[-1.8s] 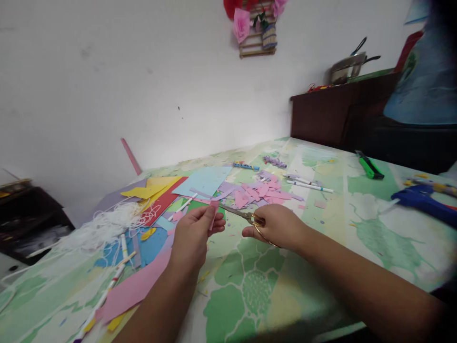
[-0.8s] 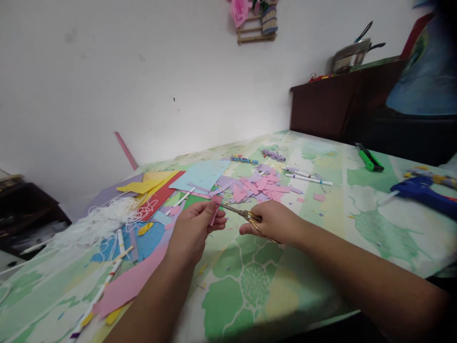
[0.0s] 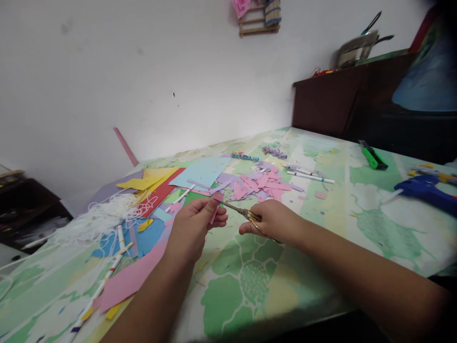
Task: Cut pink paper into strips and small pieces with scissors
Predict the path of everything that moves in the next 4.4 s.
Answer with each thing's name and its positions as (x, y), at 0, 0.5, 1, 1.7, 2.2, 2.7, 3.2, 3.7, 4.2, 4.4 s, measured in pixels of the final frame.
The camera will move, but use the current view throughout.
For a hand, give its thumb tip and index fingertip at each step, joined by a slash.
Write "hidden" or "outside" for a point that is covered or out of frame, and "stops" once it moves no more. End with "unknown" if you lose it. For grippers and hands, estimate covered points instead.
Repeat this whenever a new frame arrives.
narrow pink paper strip: (216, 205) (219, 198) (216, 196) (220, 198) (218, 197) (218, 196) (212, 193) (212, 195) (218, 195) (219, 196)

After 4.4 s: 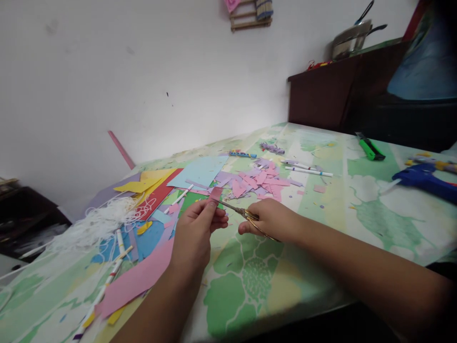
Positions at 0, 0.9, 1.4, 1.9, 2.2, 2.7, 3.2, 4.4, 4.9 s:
narrow pink paper strip: (216, 194) (215, 193) (209, 195) (215, 193) (216, 193) (215, 196) (215, 195) (210, 192) (204, 191)
left hand: (216, 201)/(219, 206) (217, 201)/(219, 207) (211, 198)/(214, 202) (216, 200)/(219, 205) (217, 199)/(221, 206) (215, 201)/(218, 209) (215, 200)/(219, 208) (212, 197)/(215, 201) (204, 194)/(205, 201)

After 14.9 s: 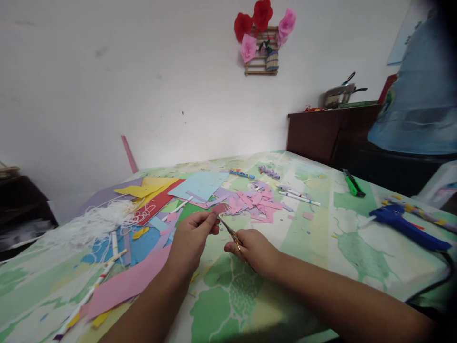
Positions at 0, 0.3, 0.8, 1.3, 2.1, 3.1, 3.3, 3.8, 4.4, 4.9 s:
gold-handled scissors: (233, 235) (233, 234) (234, 234) (234, 236) (247, 220) (283, 185) (292, 195) (293, 199) (278, 200) (254, 218)
narrow pink paper strip: (219, 210) (220, 208) (215, 212) (218, 222) (231, 225) hidden hidden hidden hidden hidden
wide pink paper sheet: (128, 283) (128, 283) (128, 283) (128, 283) (128, 283) (164, 259) (165, 258) (158, 261) (177, 226) (216, 216)
left hand: (217, 214)/(219, 219) (217, 214)/(218, 220) (216, 214)/(216, 219) (211, 212)/(212, 215) (229, 227)/(228, 233) (161, 269)/(158, 263) (160, 267)/(159, 259) (156, 266)/(153, 254) (186, 211)/(186, 211) (216, 212)/(217, 208)
right hand: (224, 248)/(237, 253) (224, 249)/(237, 252) (225, 246)/(241, 250) (225, 246)/(241, 252) (235, 235)/(240, 232) (278, 190)/(287, 201) (285, 196)/(294, 208) (285, 200)/(296, 212) (268, 204)/(268, 208) (242, 231)/(244, 227)

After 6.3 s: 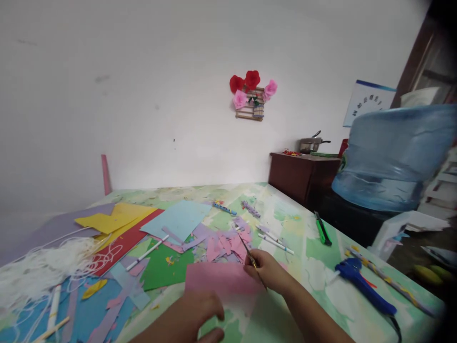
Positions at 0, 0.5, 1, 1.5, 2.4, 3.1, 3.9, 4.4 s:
gold-handled scissors: (250, 256) (263, 252) (264, 250) (249, 272) (246, 280) (275, 301) (268, 314) (265, 325)
wide pink paper sheet: (223, 289) (248, 266) (230, 260) (222, 272) (212, 281) (236, 270) (226, 291) (214, 301)
right hand: (248, 270)/(249, 269) (254, 262)/(256, 261) (255, 254)/(259, 255) (244, 287)/(253, 284) (242, 294)/(254, 297) (268, 314)/(285, 329) (258, 331)/outside outside

